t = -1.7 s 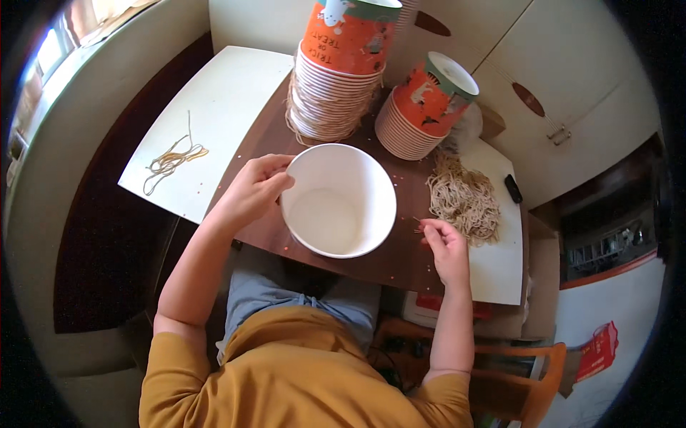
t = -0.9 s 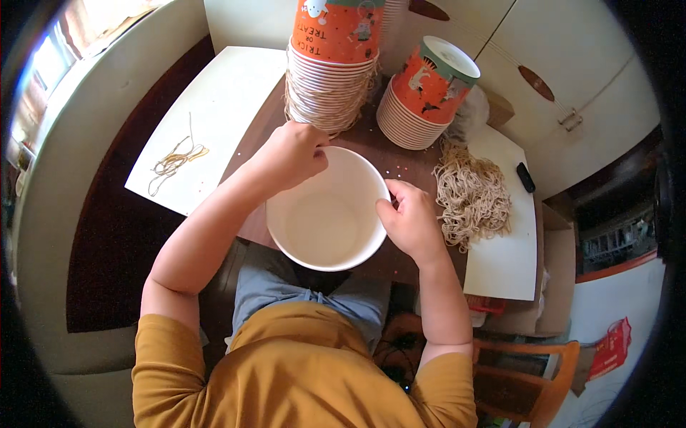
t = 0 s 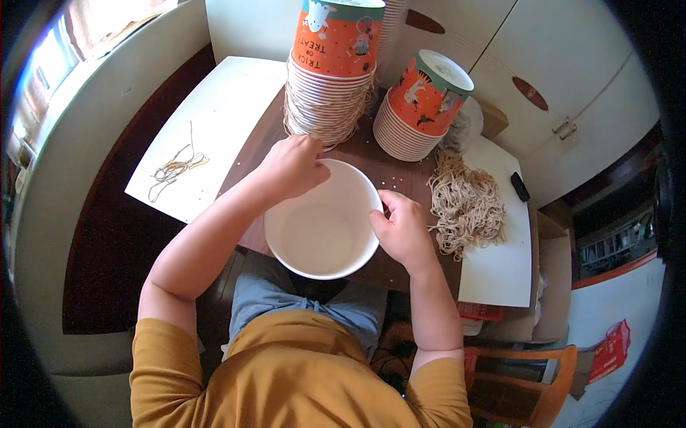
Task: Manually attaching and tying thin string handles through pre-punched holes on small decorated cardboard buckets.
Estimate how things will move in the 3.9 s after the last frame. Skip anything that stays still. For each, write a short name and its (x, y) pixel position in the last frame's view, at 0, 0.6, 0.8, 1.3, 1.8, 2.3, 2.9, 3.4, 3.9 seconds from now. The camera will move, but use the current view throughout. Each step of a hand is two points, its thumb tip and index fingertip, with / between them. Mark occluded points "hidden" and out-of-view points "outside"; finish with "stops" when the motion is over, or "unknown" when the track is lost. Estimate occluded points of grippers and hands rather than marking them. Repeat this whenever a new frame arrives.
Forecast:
thin beige string: hidden hidden (423, 225) (417, 227) (400, 234) (378, 161) (552, 138) (338, 188) (397, 199)
left hand: (317, 168)/(311, 163) (307, 174)/(322, 166) (295, 168)/(305, 161) (296, 167)/(303, 151) (371, 203)/(386, 184) (360, 159)/(364, 149) (293, 173)/(300, 154) (288, 182)/(302, 177) (294, 188)/(302, 179)
right hand: (376, 210)/(370, 198) (375, 208)/(372, 203) (420, 196)/(416, 194) (420, 222)/(425, 219) (385, 204)/(384, 196) (381, 158)/(380, 154) (596, 47)/(586, 39) (341, 182)/(343, 183) (316, 187)/(317, 190)

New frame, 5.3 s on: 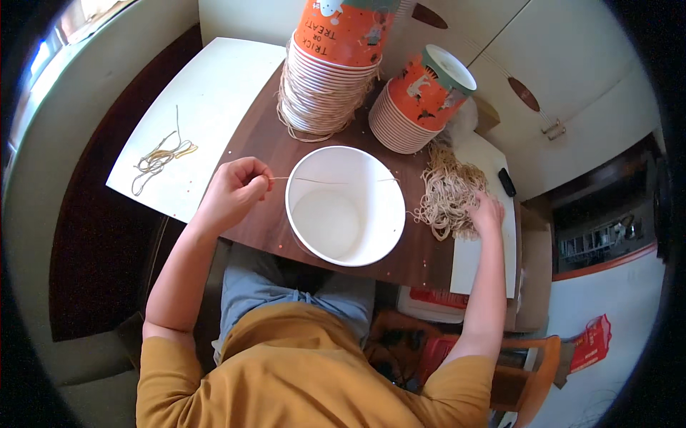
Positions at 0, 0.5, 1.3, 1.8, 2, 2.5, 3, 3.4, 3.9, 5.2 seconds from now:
orange Halloween cardboard bucket: (343, 208) (343, 208) (363, 178) (365, 178) (366, 179) (366, 180) (334, 158) (301, 155) (301, 156) (284, 161)
thin beige string: (332, 183) (305, 179) (343, 257) (335, 217) (334, 222) (325, 227) (298, 217) (287, 223) (300, 210) (291, 223)
left hand: (263, 178)/(270, 182) (264, 183)/(270, 185) (301, 197)/(307, 204) (323, 245)/(332, 233) (316, 251)/(332, 237) (309, 237)/(315, 232) (295, 215)/(294, 211) (283, 214)/(281, 209) (294, 222)/(292, 211) (284, 238)/(283, 232)
right hand: (469, 206)/(473, 195) (336, 196)/(340, 178) (357, 225)/(354, 206) (317, 268)/(318, 263) (319, 274)/(320, 265) (338, 234)/(341, 230) (309, 216)/(302, 207) (309, 214)/(296, 204) (310, 215)/(295, 207) (293, 236)/(291, 221)

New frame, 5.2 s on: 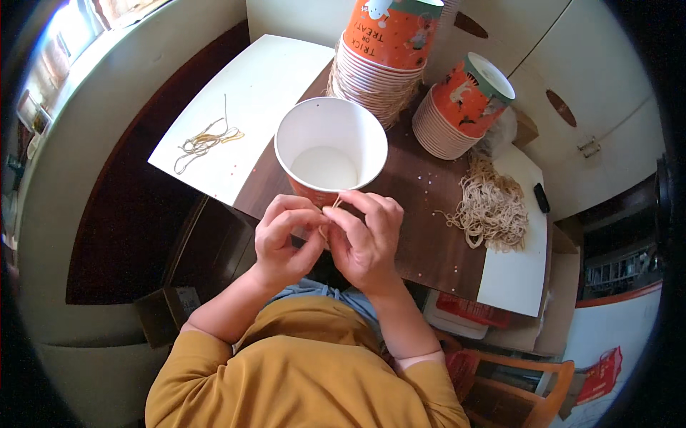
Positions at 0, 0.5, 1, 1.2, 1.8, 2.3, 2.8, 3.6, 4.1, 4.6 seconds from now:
orange Halloween cardboard bucket: (330, 150) (350, 152) (387, 189) (386, 192) (386, 192) (386, 192) (390, 201) (390, 212) stops
thin beige string: (331, 210) (300, 205) (363, 209) (390, 192) (416, 202) (390, 230) (383, 225) (395, 219) (394, 231) (388, 228)
left hand: (323, 224)/(323, 217) (234, 196)/(242, 195) (281, 128)/(291, 129) (367, 178)/(369, 171) (353, 140)/(349, 126) (341, 162)/(351, 162) (346, 165)/(354, 161) (353, 182)/(356, 174) (362, 197)/(361, 192) (334, 173)/(338, 163)
right hand: (332, 223)/(332, 207) (380, 203)/(382, 201) (440, 239)/(443, 209) (419, 202)/(418, 169) (396, 146)/(396, 151) (367, 169)/(371, 175) (364, 169)/(364, 174) (378, 182)/(379, 186) (373, 192)/(374, 193) (365, 181)/(366, 186)

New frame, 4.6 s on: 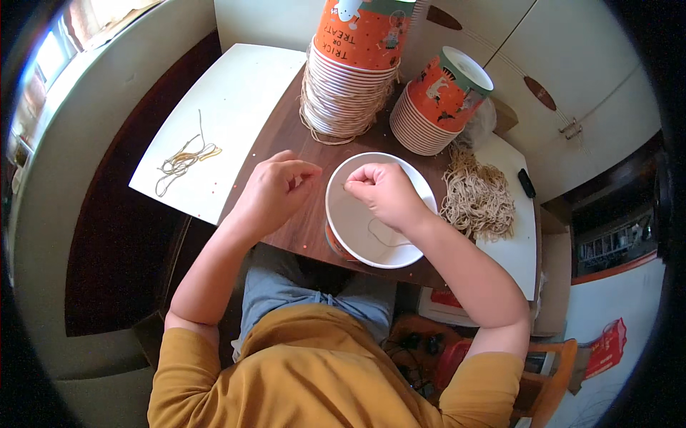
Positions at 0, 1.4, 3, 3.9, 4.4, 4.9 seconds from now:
orange Halloween cardboard bucket: (375, 216) (369, 190) (340, 189) (321, 186) (274, 176) (285, 175)
thin beige string: (373, 231) (350, 196) (354, 195) (305, 235) (291, 223) (297, 206)
left hand: (314, 183)/(317, 172) (306, 197)/(304, 196) (307, 234)/(310, 229) (297, 246)/(291, 241) (284, 236)/(281, 231) (283, 239)/(283, 231)
right hand: (346, 186)/(347, 191) (344, 247)/(362, 195) (342, 237)/(333, 221) (317, 247)/(320, 238) (294, 234)/(283, 228) (306, 227)/(296, 225)

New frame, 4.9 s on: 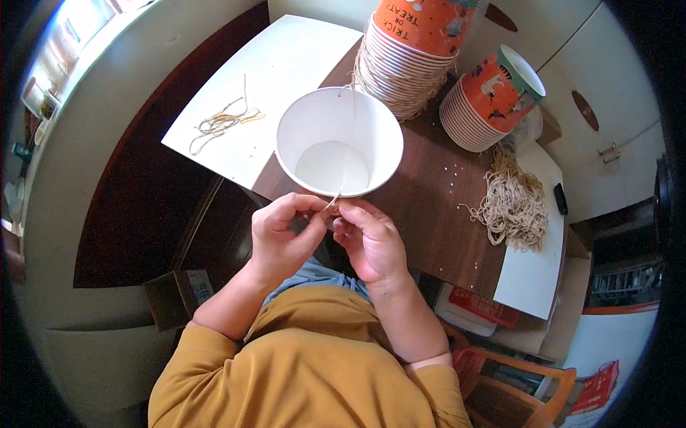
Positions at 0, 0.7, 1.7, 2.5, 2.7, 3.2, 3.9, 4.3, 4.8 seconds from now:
orange Halloween cardboard bucket: (339, 143) (340, 143) (337, 136) (368, 148) (360, 144) (372, 106) outside (432, 5) (428, 12)
thin beige string: (342, 180) (344, 155) (330, 150) (373, 157) (350, 152) (366, 148) hidden hidden hidden
left hand: (322, 213)/(323, 204) (330, 216)/(333, 207) (324, 200)/(324, 201) (313, 196)/(314, 199) (300, 185)/(300, 188) (281, 117)/(313, 120) (440, 1)/outside (420, 21)/outside (582, 323)/(606, 267)
right hand: (347, 203)/(337, 200) (349, 207)/(339, 204) (346, 198)/(346, 196) (333, 206)/(341, 199) (367, 193)/(380, 160) (433, 136)/(443, 98) (460, 5)/outside (442, 34)/(454, 15) (517, 90)/(529, 77)

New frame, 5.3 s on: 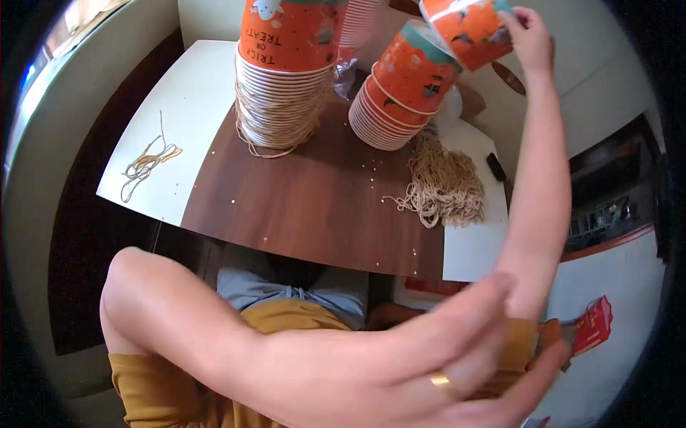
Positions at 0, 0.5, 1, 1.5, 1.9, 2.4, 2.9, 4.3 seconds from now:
orange Halloween cardboard bucket: (469, 26) (368, 167) (305, 190) (312, 203) (319, 208) stops
thin beige string: hidden hidden hidden (375, 198) (398, 176) (351, 151) (293, 179) (325, 168)
left hand: (514, 389)/(569, 366) (295, 170)/(288, 137) (248, 177)/(261, 141) (263, 185)/(271, 158) (319, 188)/(327, 163) (333, 152)/(343, 140) (255, 165)/(259, 155) (249, 182)/(252, 183)
right hand: (502, 10)/(505, 8) (412, 181)/(398, 167) (339, 239)/(326, 233) (378, 201)/(383, 196) (404, 179)/(408, 177) (354, 151)/(352, 141) (293, 184)/(294, 188) (384, 157)/(385, 155)

